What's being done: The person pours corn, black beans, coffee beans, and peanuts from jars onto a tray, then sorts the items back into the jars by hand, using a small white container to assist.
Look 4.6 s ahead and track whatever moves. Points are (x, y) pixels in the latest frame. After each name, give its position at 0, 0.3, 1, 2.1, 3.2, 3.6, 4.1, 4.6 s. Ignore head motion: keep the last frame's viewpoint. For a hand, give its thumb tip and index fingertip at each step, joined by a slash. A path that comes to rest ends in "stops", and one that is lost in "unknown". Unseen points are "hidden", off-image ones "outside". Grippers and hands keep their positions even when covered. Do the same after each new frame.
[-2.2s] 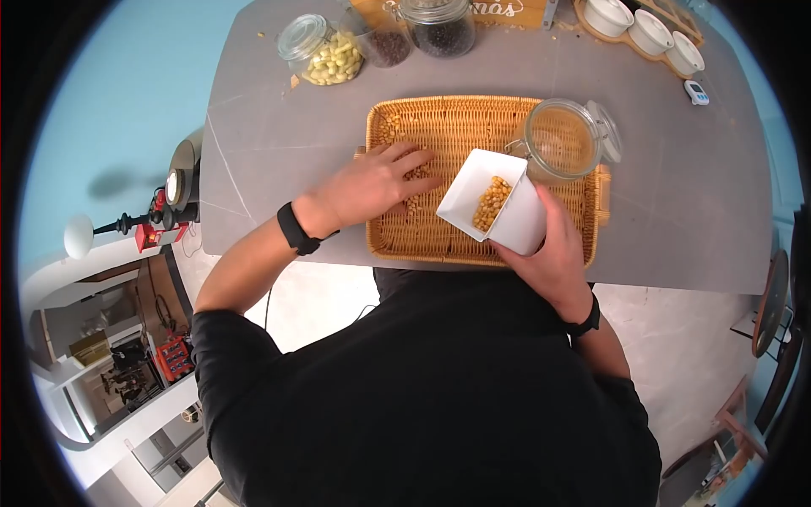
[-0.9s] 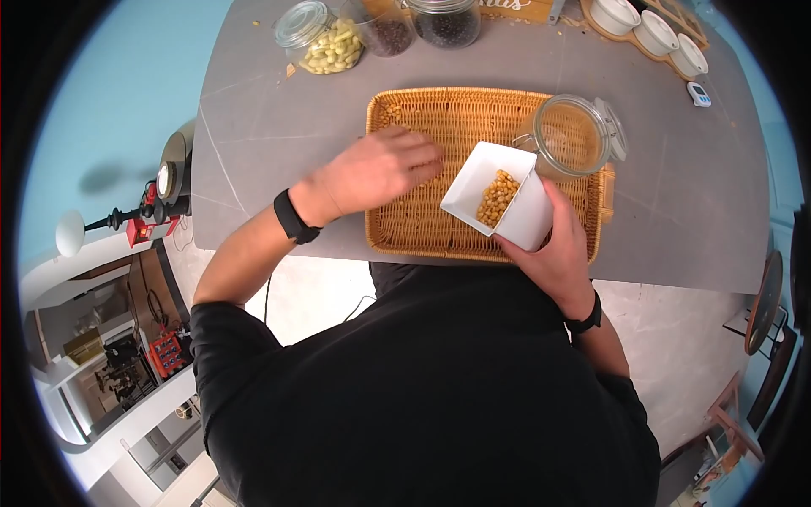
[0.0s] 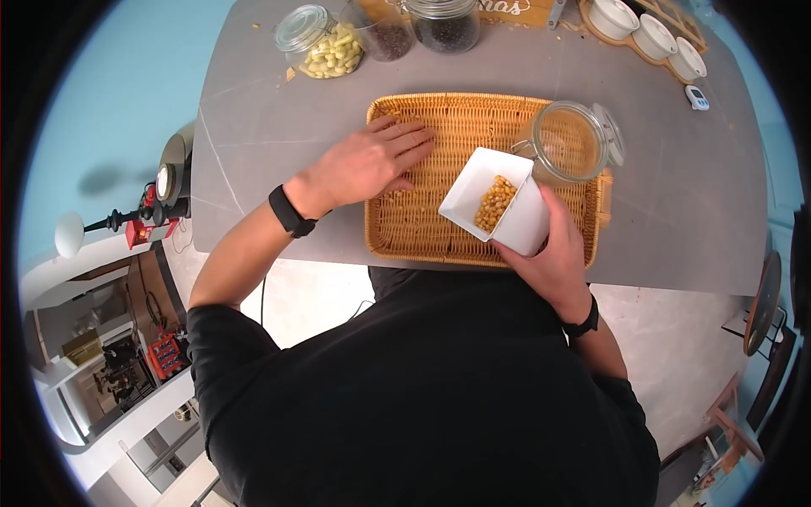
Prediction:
yellow corn kernels: (397, 126) (397, 126) (397, 147) (409, 153) (413, 143) (411, 157) (488, 210) (493, 202)
left hand: (408, 183)/(423, 145) (408, 208)/(427, 173) (386, 207)/(389, 193) (397, 151)/(411, 142) (408, 173)/(433, 143) (398, 157)/(410, 153) (470, 212)/(484, 198) (386, 184)/(406, 161)

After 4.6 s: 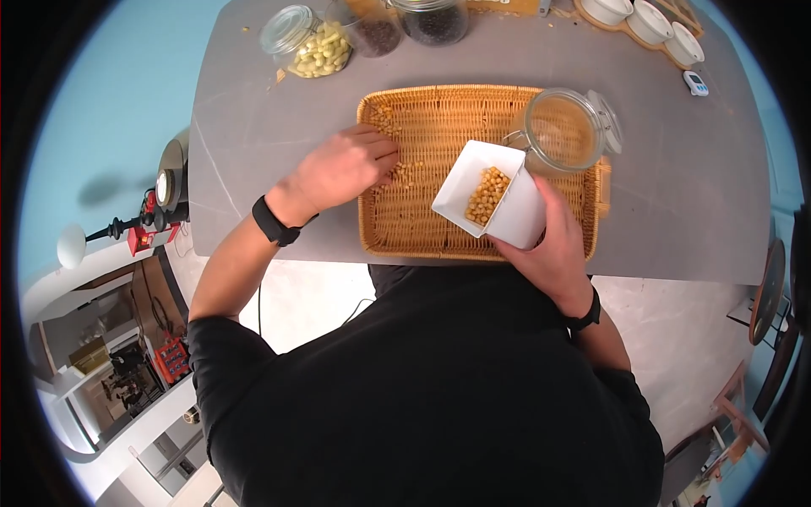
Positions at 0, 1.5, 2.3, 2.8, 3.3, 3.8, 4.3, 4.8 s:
left hand: (379, 181)/(399, 157) (400, 156)/(414, 129) (422, 160)/(431, 121) (391, 179)/(390, 148) (402, 177)/(387, 151) (405, 161)/(390, 133) (411, 165)/(403, 129) (409, 185)/(409, 146)

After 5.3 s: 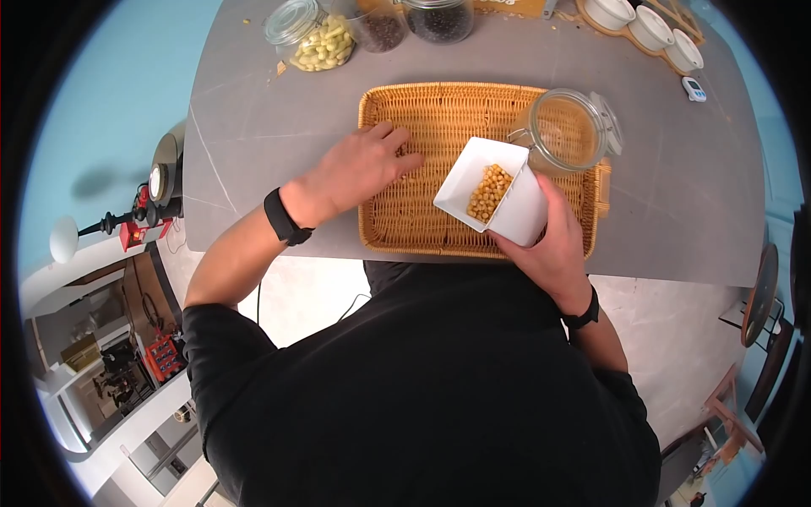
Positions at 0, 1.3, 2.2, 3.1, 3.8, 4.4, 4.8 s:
white square container: (490, 190) (490, 192) (490, 191) (507, 216) (540, 101) (577, 94) (601, 107)
yellow corn kernels: (489, 193) (482, 191) (483, 192) (493, 215) (488, 122) (551, 134) (552, 134)
left hand: (388, 173)/(413, 156) (416, 150)/(437, 133) (387, 164)/(395, 156) (452, 279)/(473, 134) (481, 135)/(531, 39) (507, 84)/(619, 66) (554, 109)/(638, 120)
right hand: (496, 232)/(534, 172) (496, 232)/(534, 175) (496, 232)/(533, 175) (497, 264)/(545, 188) (650, 156)/(642, 117) (624, 100)/(607, 72) (613, 103)/(602, 76)

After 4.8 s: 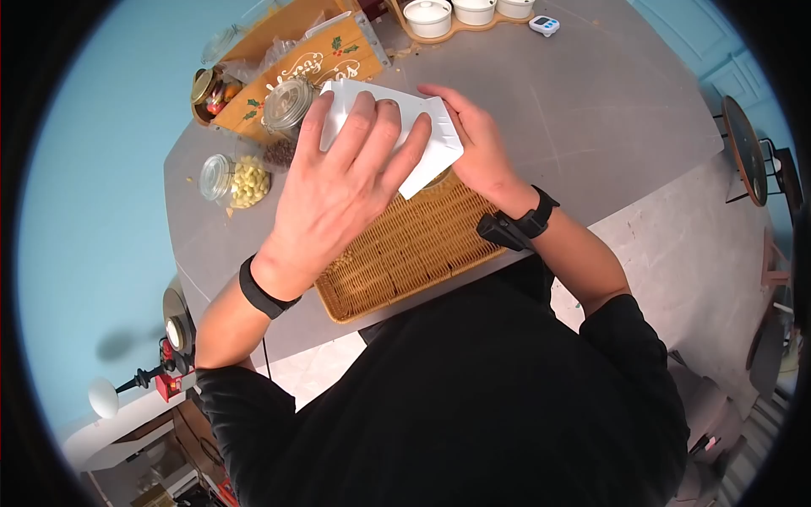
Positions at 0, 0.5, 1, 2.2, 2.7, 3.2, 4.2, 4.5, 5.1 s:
white square container: (390, 133) (366, 231) (471, 237) (453, 232) (445, 233) (444, 236) (438, 241) stops
left hand: (364, 160)/(422, 117) (378, 265)/(338, 205) (371, 281)/(368, 244) (366, 268)/(376, 248) (329, 229)/(317, 212) (340, 250)/(327, 229) (340, 271)/(333, 240) (350, 285)/(357, 243) (333, 272)/(335, 236)
right hand: (435, 108)/(419, 94) (449, 270)/(445, 199) (459, 240)/(461, 205) (448, 254)/(454, 201) (441, 260)/(445, 202) (440, 260)/(445, 204) (438, 267)/(444, 209) stops

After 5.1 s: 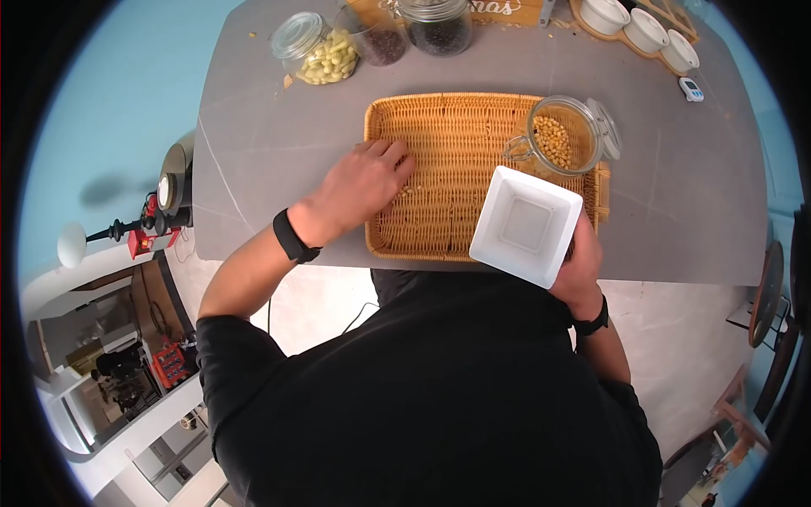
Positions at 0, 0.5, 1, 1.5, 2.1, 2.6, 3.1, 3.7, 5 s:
white square container: (526, 226) (480, 213) stops
left hand: (387, 197)/(410, 161) (397, 169)/(405, 164) (439, 207)/(455, 199) (402, 191)/(432, 163) (390, 179)/(396, 173) (422, 182)/(454, 167) (381, 192)/(405, 163) (391, 190)/(406, 180) (403, 183)/(415, 172)
right hand: (510, 252)/(550, 199) (487, 249)/(515, 181) (486, 249)/(513, 180) (490, 247)/(519, 178) stops

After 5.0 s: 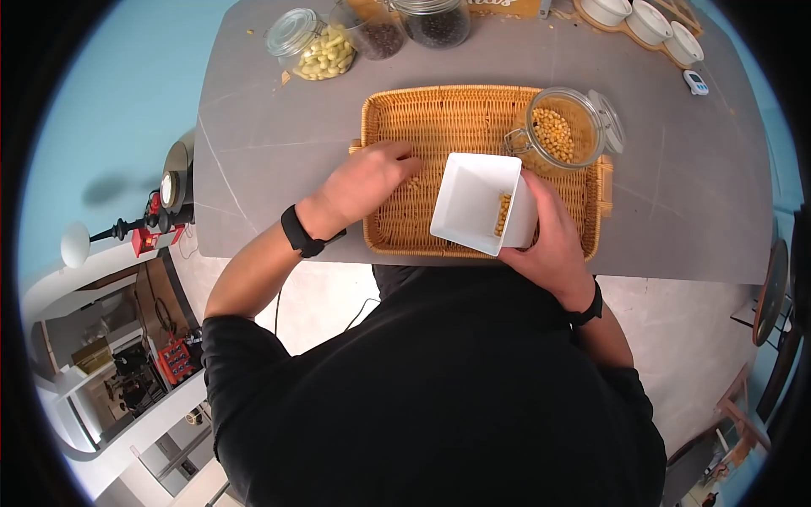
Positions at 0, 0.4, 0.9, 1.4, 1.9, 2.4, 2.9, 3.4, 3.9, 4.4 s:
left hand: (401, 178)/(414, 167) (403, 173)/(411, 162) (417, 165)/(429, 140) (409, 175)/(423, 167) (406, 171)/(413, 165) (451, 187)/(455, 162) (422, 174)/(432, 164) (461, 199)/(473, 188) (384, 191)/(391, 163) (393, 173)/(398, 170)

